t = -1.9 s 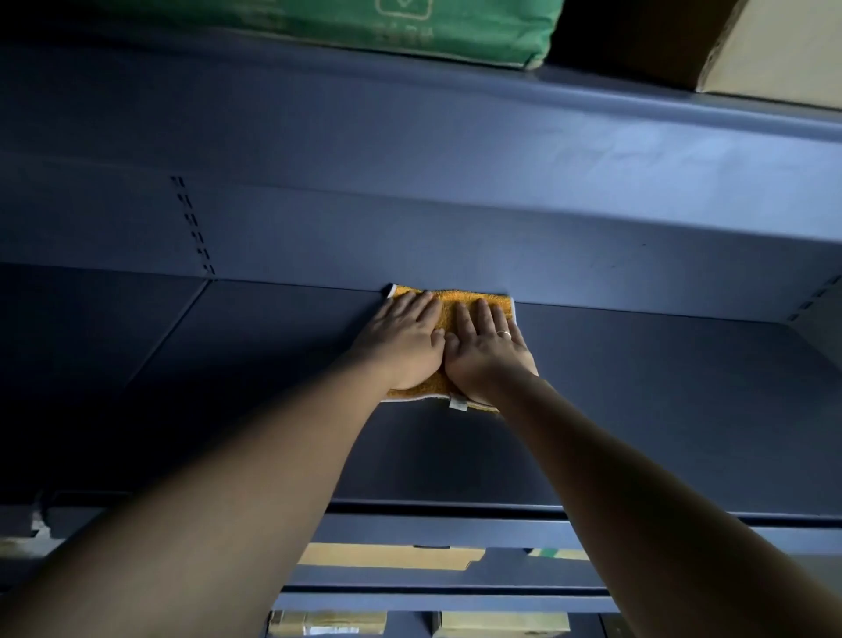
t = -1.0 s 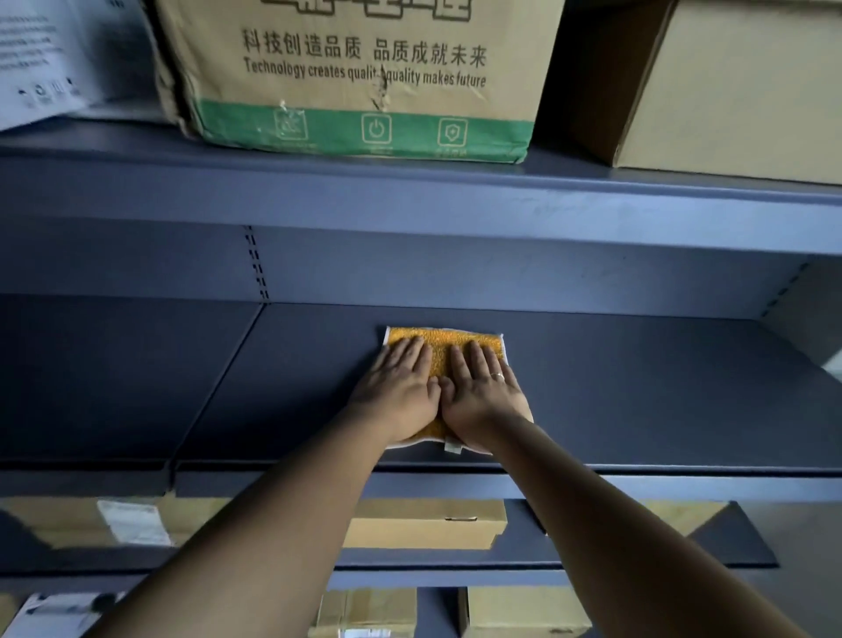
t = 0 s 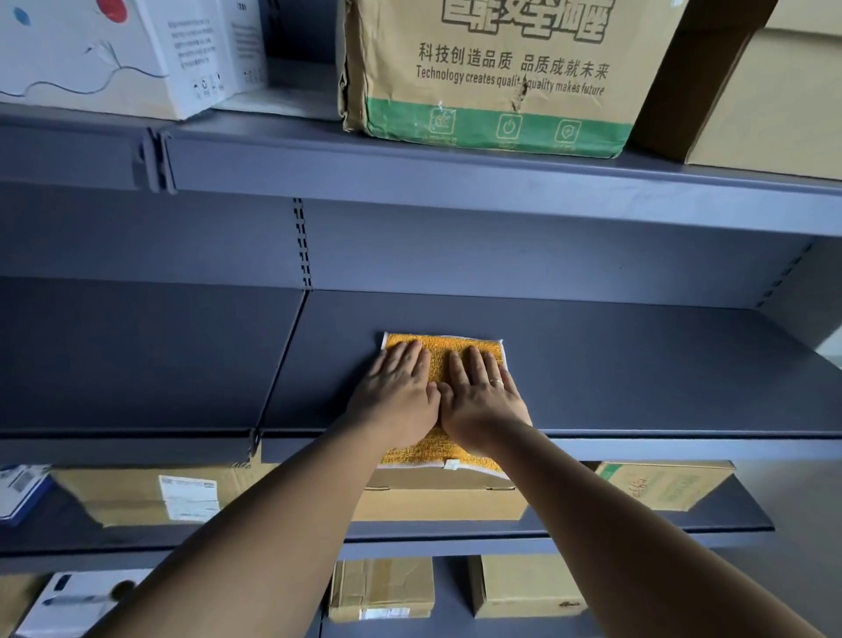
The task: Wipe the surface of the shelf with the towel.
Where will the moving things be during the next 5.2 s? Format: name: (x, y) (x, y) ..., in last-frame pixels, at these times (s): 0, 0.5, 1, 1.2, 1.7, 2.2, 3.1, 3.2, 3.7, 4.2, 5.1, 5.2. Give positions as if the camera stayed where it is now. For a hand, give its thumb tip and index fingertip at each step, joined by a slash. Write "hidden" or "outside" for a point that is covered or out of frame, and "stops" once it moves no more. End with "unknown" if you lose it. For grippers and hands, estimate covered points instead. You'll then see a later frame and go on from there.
orange towel with white trim: (441, 397) (438, 346) (436, 331) (433, 332) (390, 326) (379, 358) (304, 374) (304, 373) (313, 332) (317, 324) (251, 335) (241, 347)
left hand: (436, 375)/(425, 338) (433, 329)/(425, 301) (431, 314)/(423, 290) (428, 313)/(420, 289) (382, 306)/(382, 285) (373, 342)/(364, 310) (295, 354)/(296, 322) (297, 354)/(297, 321) (307, 313)/(310, 281) (310, 301)/(316, 281) (241, 320)/(247, 292) (232, 329)/(238, 298)
right hand: (440, 380)/(455, 346) (439, 333)/(450, 309) (436, 316)/(448, 295) (432, 316)/(445, 295) (387, 310)/(406, 290) (377, 343)/(395, 317) (299, 357)/(328, 326) (300, 356)/(328, 325) (312, 317)/(333, 293) (315, 306)/(334, 286) (247, 322)/(272, 298) (238, 332)/(265, 305)

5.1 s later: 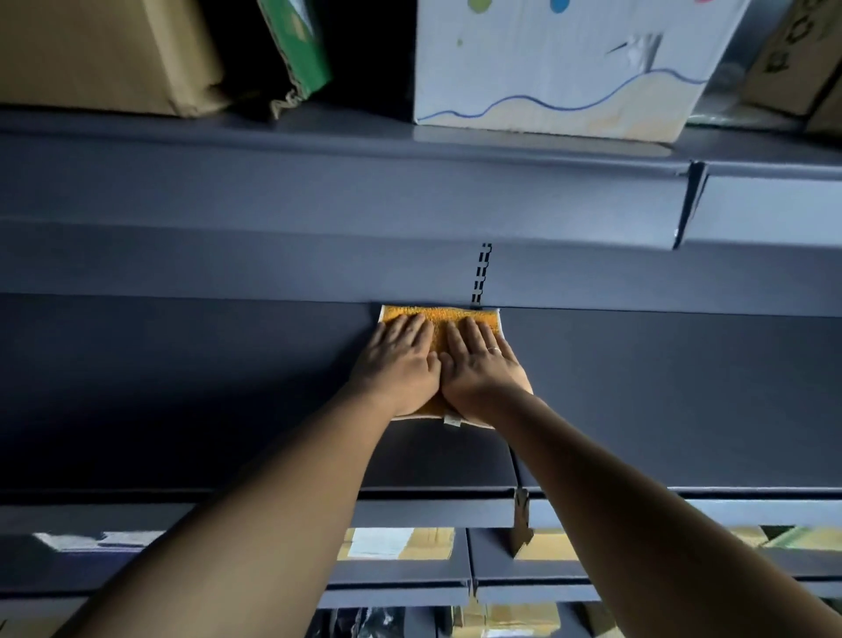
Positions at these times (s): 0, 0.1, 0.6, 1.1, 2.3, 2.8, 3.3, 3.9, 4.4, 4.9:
orange towel with white trim: (441, 363) (438, 378) (428, 421) (379, 420) (366, 346) (335, 353) (312, 416) (248, 441) (214, 439) (259, 356)
left hand: (436, 347)/(428, 313) (435, 360)/(427, 322) (424, 401)/(414, 354) (374, 397)/(367, 349) (356, 326)/(355, 296) (325, 338)/(323, 306) (301, 402)/(299, 355) (231, 421)/(240, 370) (200, 414)/(212, 363) (245, 336)/(249, 302)
right hand: (442, 350)/(453, 319) (440, 363)/(453, 329) (427, 408)/(447, 362) (379, 403)/(400, 358) (362, 329)/(383, 302) (333, 340)/(355, 310) (308, 404)/(336, 359) (238, 424)/(281, 376) (205, 419)/(249, 370) (254, 339)/(282, 308)

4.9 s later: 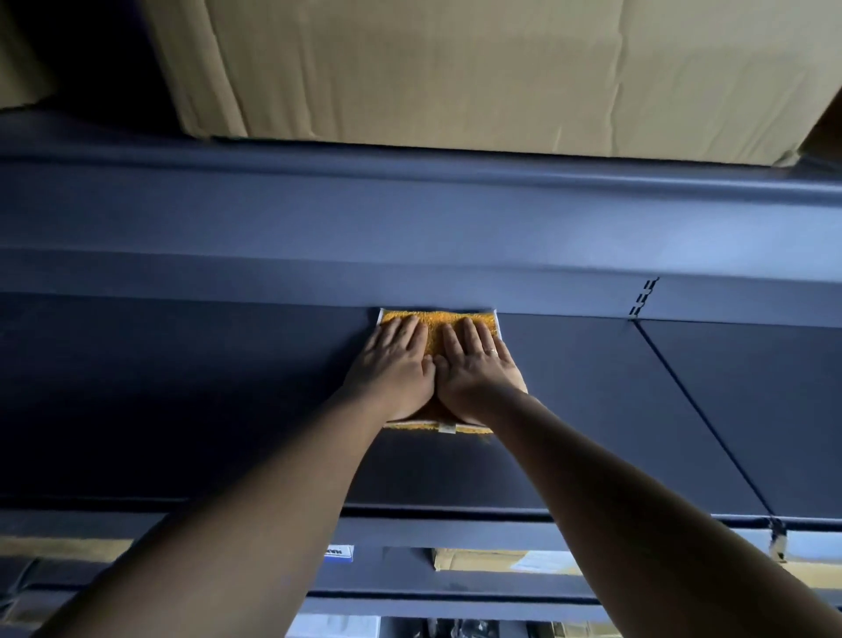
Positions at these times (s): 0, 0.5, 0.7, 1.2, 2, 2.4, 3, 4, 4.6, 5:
orange towel with white trim: (437, 368) (436, 359) (433, 358) (381, 352) (345, 437) (269, 457) (280, 404) (271, 348) (223, 378) (182, 433)
left hand: (430, 349)/(421, 314) (429, 341)/(421, 308) (425, 340)/(419, 308) (371, 333)/(371, 303) (331, 418)/(335, 369) (255, 432)/(265, 380) (268, 381)/(273, 339) (256, 325)/(268, 297) (205, 363)/(216, 323) (162, 416)/(180, 366)
right hand: (437, 352)/(450, 320) (435, 343)/(448, 314) (433, 343)/(448, 313) (379, 336)/(401, 308) (340, 423)/(370, 377) (261, 438)/(303, 388) (275, 385)/(308, 347) (262, 328)/(298, 301) (218, 366)/(255, 330) (175, 419)/(226, 373)

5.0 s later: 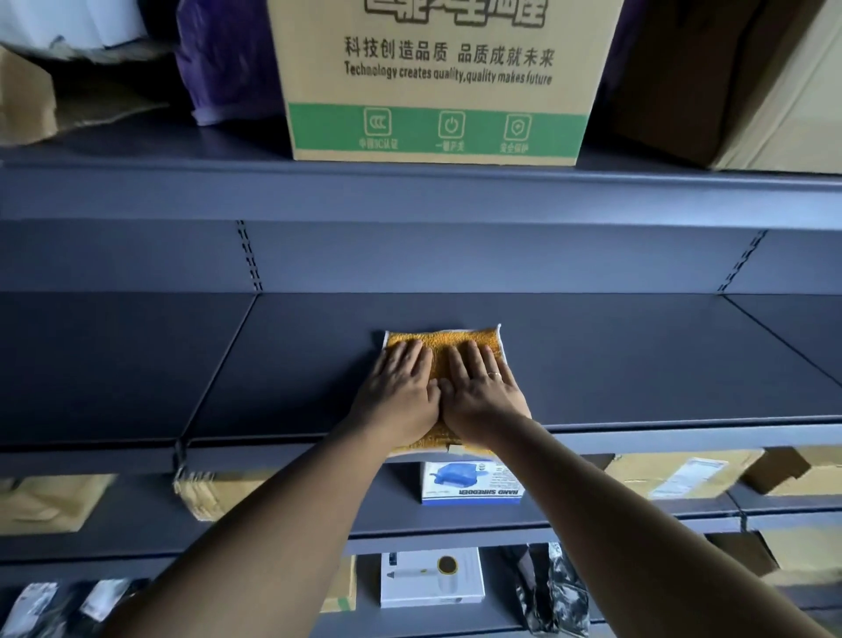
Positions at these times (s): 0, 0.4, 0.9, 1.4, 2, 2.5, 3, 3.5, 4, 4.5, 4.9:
orange towel with white trim: (441, 388) (392, 401) (396, 356) (397, 331) (357, 330) (347, 371) (305, 398) (296, 381) (316, 331) (299, 332) (248, 334)
left hand: (435, 374)/(426, 338) (383, 385)/(377, 348) (391, 338)/(384, 308) (392, 313)/(385, 288) (349, 314)/(343, 289) (339, 358)/(332, 324) (295, 381)/(295, 343) (287, 361)/(287, 325) (308, 314)/(307, 288) (289, 313)/(291, 289) (235, 317)/(237, 293)
right hand: (442, 376)/(455, 343) (390, 385)/(411, 349) (395, 339)/(410, 312) (396, 315)/(408, 292) (356, 316)/(373, 293) (345, 359)/(365, 329) (302, 382)/(333, 347) (294, 362)/(320, 331) (314, 315)/(332, 292) (297, 314)/(321, 292) (242, 318)/(268, 294)

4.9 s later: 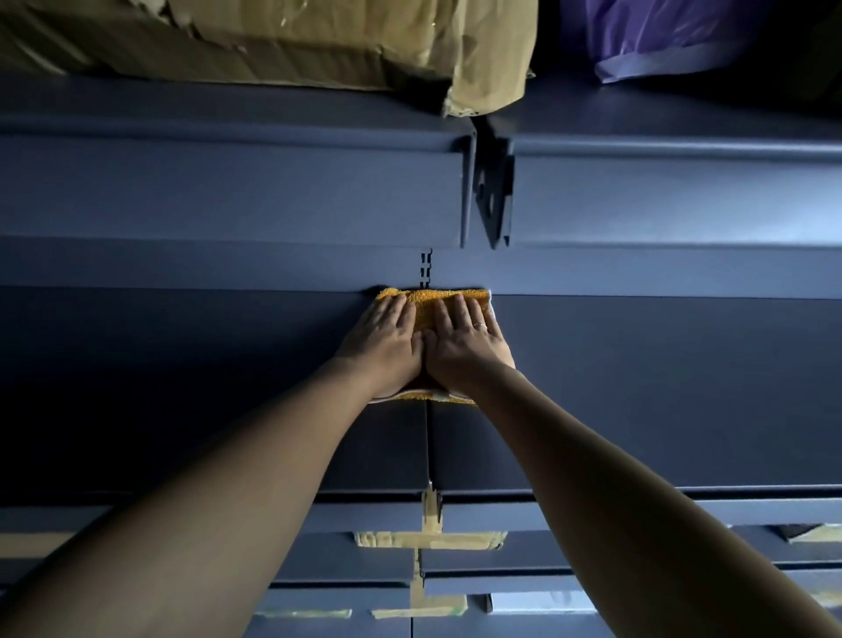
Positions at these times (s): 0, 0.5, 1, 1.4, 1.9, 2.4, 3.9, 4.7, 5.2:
orange towel with white trim: (428, 345) (416, 399) (415, 401) (344, 420) (356, 382) (364, 338) (270, 425) (206, 410) (252, 339)
left hand: (421, 326)/(409, 295) (412, 385)/(405, 340) (407, 383)/(403, 337) (335, 401)/(333, 351) (348, 361)/(345, 318) (354, 320)/(353, 287) (259, 416)/(265, 360) (188, 390)/(201, 341) (240, 318)/(247, 285)
right hand: (427, 328)/(443, 296) (418, 384)/(430, 343) (415, 386)/(430, 346) (341, 404)/(365, 357) (356, 360)/(373, 323) (361, 319)/(377, 289) (271, 410)/(304, 361) (200, 388)/(239, 345) (239, 315)/(281, 288)

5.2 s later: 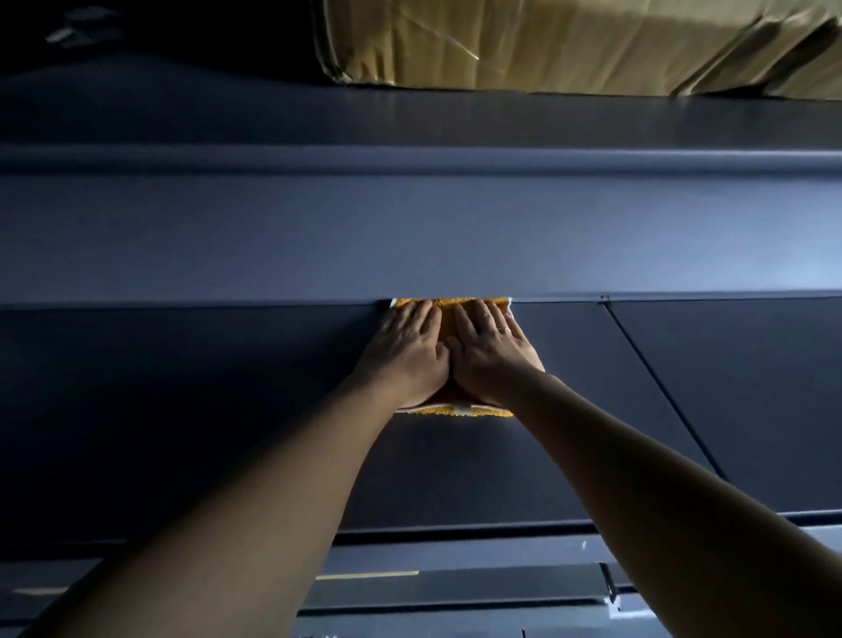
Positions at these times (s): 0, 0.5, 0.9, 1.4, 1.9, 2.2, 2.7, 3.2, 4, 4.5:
orange towel with white trim: (450, 355) (433, 351) (375, 353) (375, 425) (325, 459) (282, 457) (312, 377) (308, 357) (230, 413) (157, 473)
left hand: (444, 334)/(434, 299) (425, 333)/(420, 299) (363, 340)/(362, 304) (364, 417)/(357, 362) (312, 444)/(316, 386) (267, 438)/(273, 380) (297, 357)/(298, 316) (294, 338)/(298, 301) (217, 403)/(223, 353) (131, 461)/(153, 397)
right hand: (452, 332)/(460, 301) (433, 334)/(450, 300) (373, 339)/(392, 304) (372, 418)/(398, 374) (321, 441)/(353, 386) (275, 438)/(309, 382) (302, 361)/(335, 327) (306, 338)/(331, 303) (211, 403)/(262, 353) (148, 456)/(201, 395)

